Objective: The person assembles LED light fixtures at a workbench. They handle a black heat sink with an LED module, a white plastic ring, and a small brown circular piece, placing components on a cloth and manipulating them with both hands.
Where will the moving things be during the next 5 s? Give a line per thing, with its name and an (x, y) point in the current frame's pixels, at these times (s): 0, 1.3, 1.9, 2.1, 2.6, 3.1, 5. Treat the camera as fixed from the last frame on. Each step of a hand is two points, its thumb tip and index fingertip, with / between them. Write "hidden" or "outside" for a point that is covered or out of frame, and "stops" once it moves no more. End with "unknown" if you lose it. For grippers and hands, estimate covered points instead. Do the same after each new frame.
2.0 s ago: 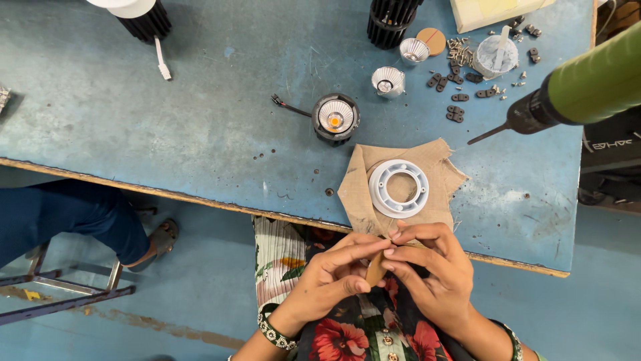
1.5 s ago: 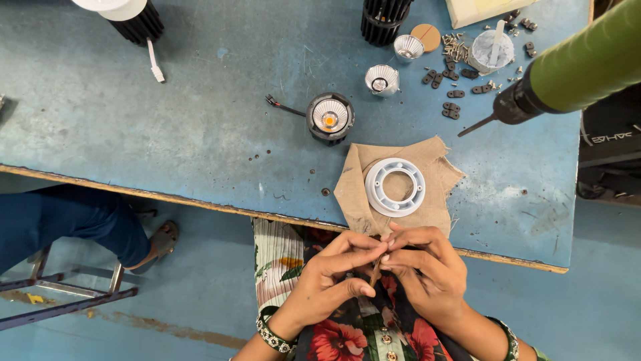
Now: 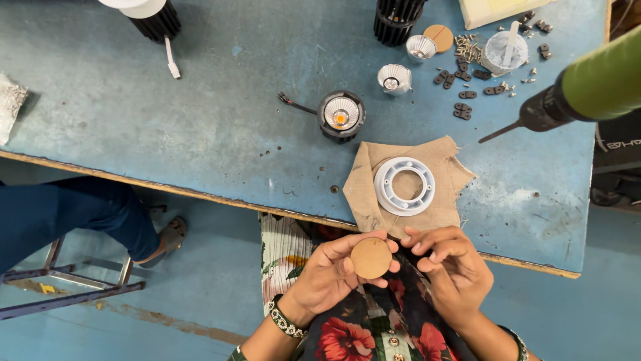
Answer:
small brown paper-covered disc: (371, 258) (381, 264) (384, 272) (385, 271) (384, 271) (383, 271) outside
left hand: (349, 262)/(382, 232) (368, 274)/(391, 239) (381, 287)/(394, 245) (378, 287)/(394, 245) (375, 284)/(389, 246) (374, 259)/(380, 239) unknown
right hand: (420, 258)/(431, 257) (398, 256)/(402, 246) (394, 257)/(398, 256) (395, 256)/(402, 255) (395, 259)/(398, 259) (400, 265)/(414, 264) outside

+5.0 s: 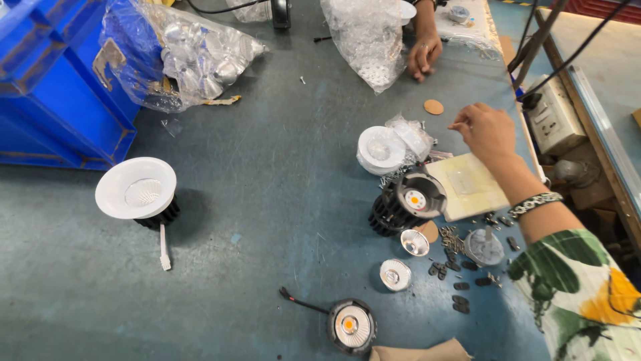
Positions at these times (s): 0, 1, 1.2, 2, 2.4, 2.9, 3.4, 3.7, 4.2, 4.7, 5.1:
small brown paper-covered disc: (428, 232) (428, 228) (428, 227) outside outside outside outside outside outside outside outside
right hand: (449, 129)/(459, 125) (422, 220)/(414, 204) (423, 227)/(419, 202) outside outside outside outside outside outside outside outside

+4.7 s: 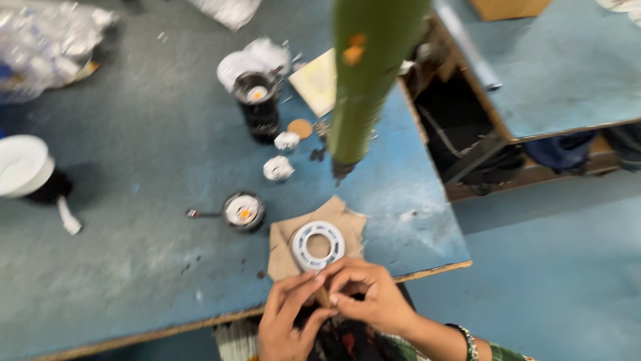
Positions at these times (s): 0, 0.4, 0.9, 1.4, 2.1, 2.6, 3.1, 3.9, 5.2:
small brown paper-covered disc: (324, 296) (317, 289) (323, 298) (326, 305) (326, 310) (327, 311) (330, 317) (330, 324) (324, 313)
left hand: (331, 309)/(319, 279) (320, 307)/(311, 268) (326, 316)/(322, 278) (331, 329)/(327, 285) (330, 332)/(326, 289) (330, 338)/(323, 294) (332, 344)/(328, 300) (336, 350)/(330, 308) (324, 332)/(319, 293)
right hand: (335, 298)/(332, 297) (337, 287)/(330, 283) (335, 298)/(337, 306) (340, 303)/(337, 310) (341, 307)/(344, 315) (345, 307)/(344, 314) (345, 313)/(350, 319) (346, 321)/(351, 326) (341, 311)/(341, 317)

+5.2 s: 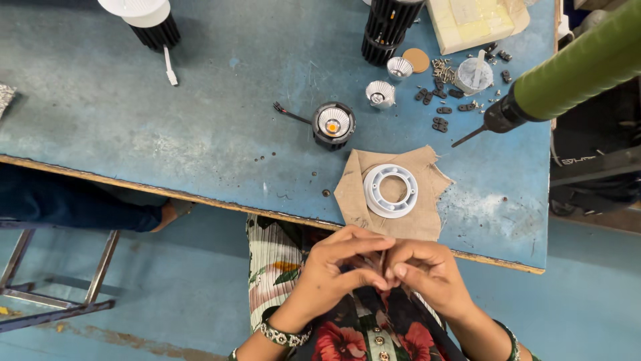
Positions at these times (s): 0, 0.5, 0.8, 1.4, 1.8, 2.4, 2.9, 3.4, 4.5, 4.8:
left hand: (382, 281)/(391, 243) (382, 283)/(390, 246) (384, 286)/(395, 249) (384, 289)/(395, 253) (383, 289)/(394, 255) (384, 290)/(395, 256) (386, 294)/(395, 257) (384, 288)/(394, 257) stops
right hand: (398, 268)/(394, 273) (389, 269)/(390, 267) (390, 271)/(392, 267) (392, 274)/(389, 265) (391, 276)/(389, 267) (392, 277)/(388, 264) (392, 278)/(388, 264) (391, 277)/(390, 266) (389, 271)/(385, 262) (390, 272)/(385, 261)

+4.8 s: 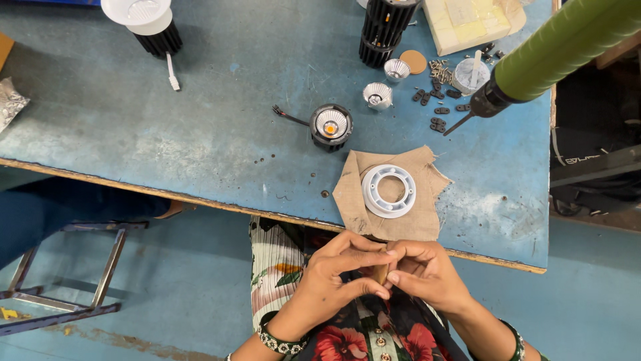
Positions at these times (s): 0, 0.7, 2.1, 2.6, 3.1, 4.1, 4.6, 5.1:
small brown paper-covered disc: (381, 272) (382, 271) (376, 258) (381, 263) (369, 260) (386, 278) (376, 266) (381, 265)
left hand: (382, 292)/(391, 255) (384, 292)/(393, 259) (382, 282)/(388, 248) (378, 283)/(385, 252) (372, 280)/(376, 249) (366, 280)/(373, 257) (382, 295)/(378, 246) (376, 284)/(385, 247)
right hand: (392, 273)/(386, 262) (394, 276)/(391, 264) (393, 274)/(393, 270) (398, 272)/(394, 266) (385, 271)/(382, 261) (400, 275)/(399, 272) (389, 272)/(392, 268) (388, 270)/(394, 269)

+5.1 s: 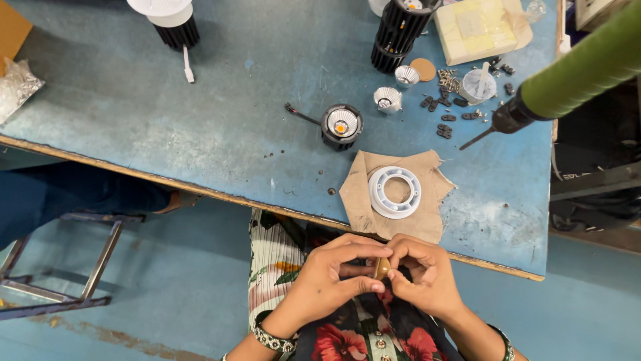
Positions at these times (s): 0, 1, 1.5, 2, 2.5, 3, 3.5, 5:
small brown paper-covered disc: (382, 268) (435, 217) (432, 222) (409, 230) (385, 266) (391, 273) (385, 271) (362, 259)
left hand: (377, 286)/(387, 251) (331, 231)/(323, 217) (330, 211)/(321, 198) (350, 281)/(358, 260) (377, 280)/(392, 243) (367, 274)/(377, 249) (382, 292)/(389, 248) (341, 265)/(363, 236)
right hand: (388, 274)/(394, 273) (452, 220)/(447, 223) (449, 225)/(446, 228) (421, 233)/(422, 231) (403, 271)/(407, 268) (417, 272)/(417, 270) (406, 274)/(410, 272) (426, 264)/(415, 262)

